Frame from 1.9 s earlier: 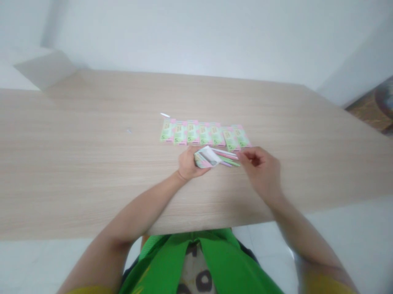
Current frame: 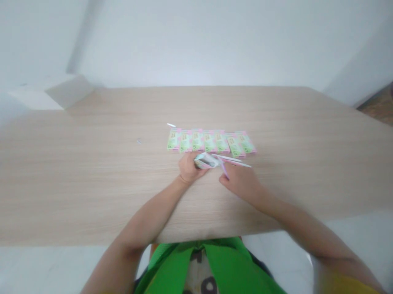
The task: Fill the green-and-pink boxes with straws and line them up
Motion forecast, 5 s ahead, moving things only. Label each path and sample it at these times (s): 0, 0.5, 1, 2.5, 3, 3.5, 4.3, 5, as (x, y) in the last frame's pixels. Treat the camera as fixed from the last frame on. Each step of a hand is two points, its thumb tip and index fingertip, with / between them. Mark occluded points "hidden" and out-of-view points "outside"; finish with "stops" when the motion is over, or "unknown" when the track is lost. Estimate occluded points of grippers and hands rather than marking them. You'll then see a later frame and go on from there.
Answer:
green-and-pink box: (206, 161) (218, 175) (219, 178) (212, 166) (215, 168) (219, 176) (221, 178) (213, 170)
purple pen: (223, 167) (274, 188) (244, 194) hidden hidden hidden hidden hidden
green pen: (229, 168) (229, 168) (229, 168) hidden (240, 175) (288, 219) (238, 188) hidden
left hand: (211, 165)/(201, 154) (221, 179)/(215, 165) (223, 182)/(218, 169) (218, 171)/(208, 158) (220, 172)/(211, 160) (223, 180)/(215, 165) (225, 185)/(220, 169) (220, 175)/(211, 161)
right hand: (227, 173)/(227, 172) (248, 182)/(252, 187) (230, 188)/(229, 189) unknown

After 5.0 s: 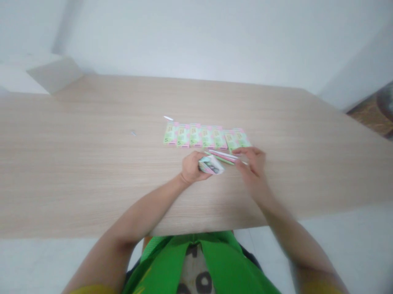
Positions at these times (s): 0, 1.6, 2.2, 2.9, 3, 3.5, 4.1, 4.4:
green-and-pink box: (210, 165) (207, 158) (210, 163) (211, 165) (214, 166) (207, 158) stops
green pen: (222, 159) (217, 151) (248, 171) (220, 169) (217, 167) hidden hidden hidden
pink pen: (225, 158) (225, 158) (225, 158) (225, 158) (225, 158) (229, 161) (263, 145) (244, 148)
left hand: (217, 170)/(209, 156) (213, 163)/(203, 150) (217, 168)/(207, 154) (219, 173)/(210, 157) (219, 173)/(210, 157) (213, 164)/(203, 150) (215, 165)/(204, 152) (215, 166)/(204, 154)
right hand: (235, 159)/(232, 151) (219, 157)/(223, 155) (230, 165)/(240, 164) (217, 170)/(228, 159) (225, 171)/(232, 161) (224, 152)/(230, 155) (239, 152)/(242, 151) (221, 152)/(228, 155)

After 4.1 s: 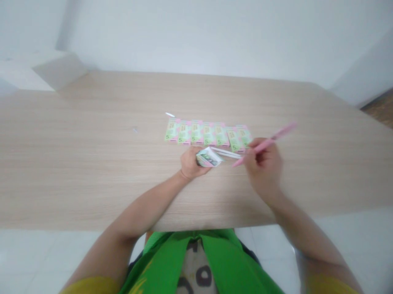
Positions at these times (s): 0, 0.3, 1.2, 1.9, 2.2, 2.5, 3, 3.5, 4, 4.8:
green-and-pink box: (208, 158) (208, 159) (208, 165) (205, 151) (205, 159) (208, 156) (210, 158) (197, 140) (206, 154) (209, 157)
pink pen: (265, 145) (245, 147) (216, 157) hidden hidden hidden hidden hidden hidden hidden
left hand: (216, 164)/(205, 150) (216, 165)/(205, 152) (218, 169)/(210, 159) (213, 159)/(200, 141) (214, 162)/(205, 146) (214, 162)/(204, 147) (217, 165)/(208, 150) (205, 149)/(194, 139) (211, 162)/(200, 145) (213, 165)/(204, 149)
right hand: (240, 151)/(243, 150) (221, 151)/(229, 154) (211, 154)/(218, 152) (206, 146)/(205, 134) (203, 148)/(202, 143) (208, 149)/(211, 148) (214, 155)/(215, 157) (233, 155)/(236, 152) (225, 157)/(227, 150) (236, 161)/(240, 162)

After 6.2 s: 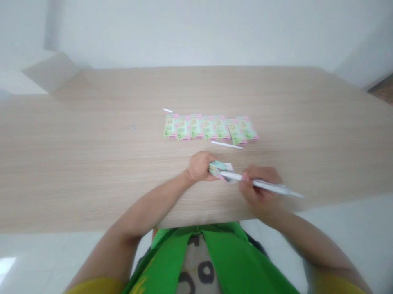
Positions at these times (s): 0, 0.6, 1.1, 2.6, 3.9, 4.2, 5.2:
green-and-pink box: (220, 170) (214, 163) (218, 166) (206, 154) (202, 146) (208, 152) (218, 164)
white pen: (260, 184) (274, 172) (262, 168) hidden hidden hidden hidden
white pen: (227, 145) (227, 145) (227, 145) (227, 145) (222, 152) (260, 147) (255, 173)
left hand: (225, 176)/(218, 159) (223, 172)/(214, 153) (224, 172)/(215, 156) (218, 161)/(207, 150) (210, 150)/(199, 135) (214, 156)/(205, 139) (223, 169)/(219, 153)
right hand: (242, 175)/(251, 192) (245, 171)/(250, 167) (245, 168)/(248, 178) (207, 156)/(211, 159) (223, 159)/(226, 163) (248, 143)/(253, 157) (272, 168)/(235, 164)

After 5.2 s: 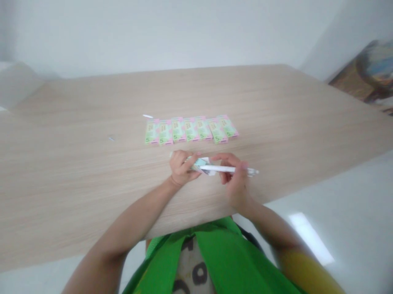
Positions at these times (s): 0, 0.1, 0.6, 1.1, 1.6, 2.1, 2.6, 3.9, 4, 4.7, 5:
green-and-pink box: (200, 165) (199, 164) (197, 157) (197, 158) (197, 157) (198, 161) (192, 149) (190, 163) (188, 163) (185, 165) (184, 166)
white pen: (228, 170) (226, 166) (217, 161) (203, 160) (204, 159) (203, 162) hidden hidden hidden hidden hidden
left hand: (205, 170)/(200, 154) (204, 169)/(199, 153) (203, 163)/(194, 147) (204, 165)/(196, 149) (205, 163)/(194, 146) (204, 167)/(199, 152) (198, 152)/(184, 138) (211, 161)/(204, 147) (211, 162)/(206, 146) (206, 168)/(202, 143) (199, 167)/(188, 142)
right hand: (243, 163)/(213, 164) (229, 158)/(215, 167) (228, 150)/(231, 163) (201, 159)/(204, 161) (219, 153)/(223, 164) (201, 166)/(202, 168) (214, 154)/(208, 146) (209, 150)/(204, 148) (207, 148)/(204, 151) (202, 152)/(201, 150) (199, 151)/(198, 150)

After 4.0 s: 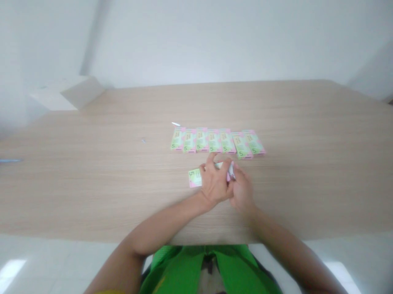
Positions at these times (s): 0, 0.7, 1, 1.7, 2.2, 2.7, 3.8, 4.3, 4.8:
green-and-pink box: (210, 175) (205, 176) (205, 177) (220, 175) (224, 172) (221, 163) (209, 179) (219, 185) (219, 189)
left hand: (234, 178)/(230, 160) (227, 182)/(225, 156) (218, 180)/(211, 153) (233, 177)/(223, 157) (234, 177)/(227, 158) (233, 166)/(215, 146) (213, 168)/(212, 150) (222, 169)/(218, 159) (223, 172)/(217, 165)
right hand: (232, 163)/(228, 165) (224, 165)/(223, 163) (221, 164)/(221, 163) (231, 161)/(227, 160) (233, 161)/(227, 159) (224, 151)/(217, 147) (221, 147)/(214, 151) (228, 157)/(220, 159) (228, 163)/(222, 162)

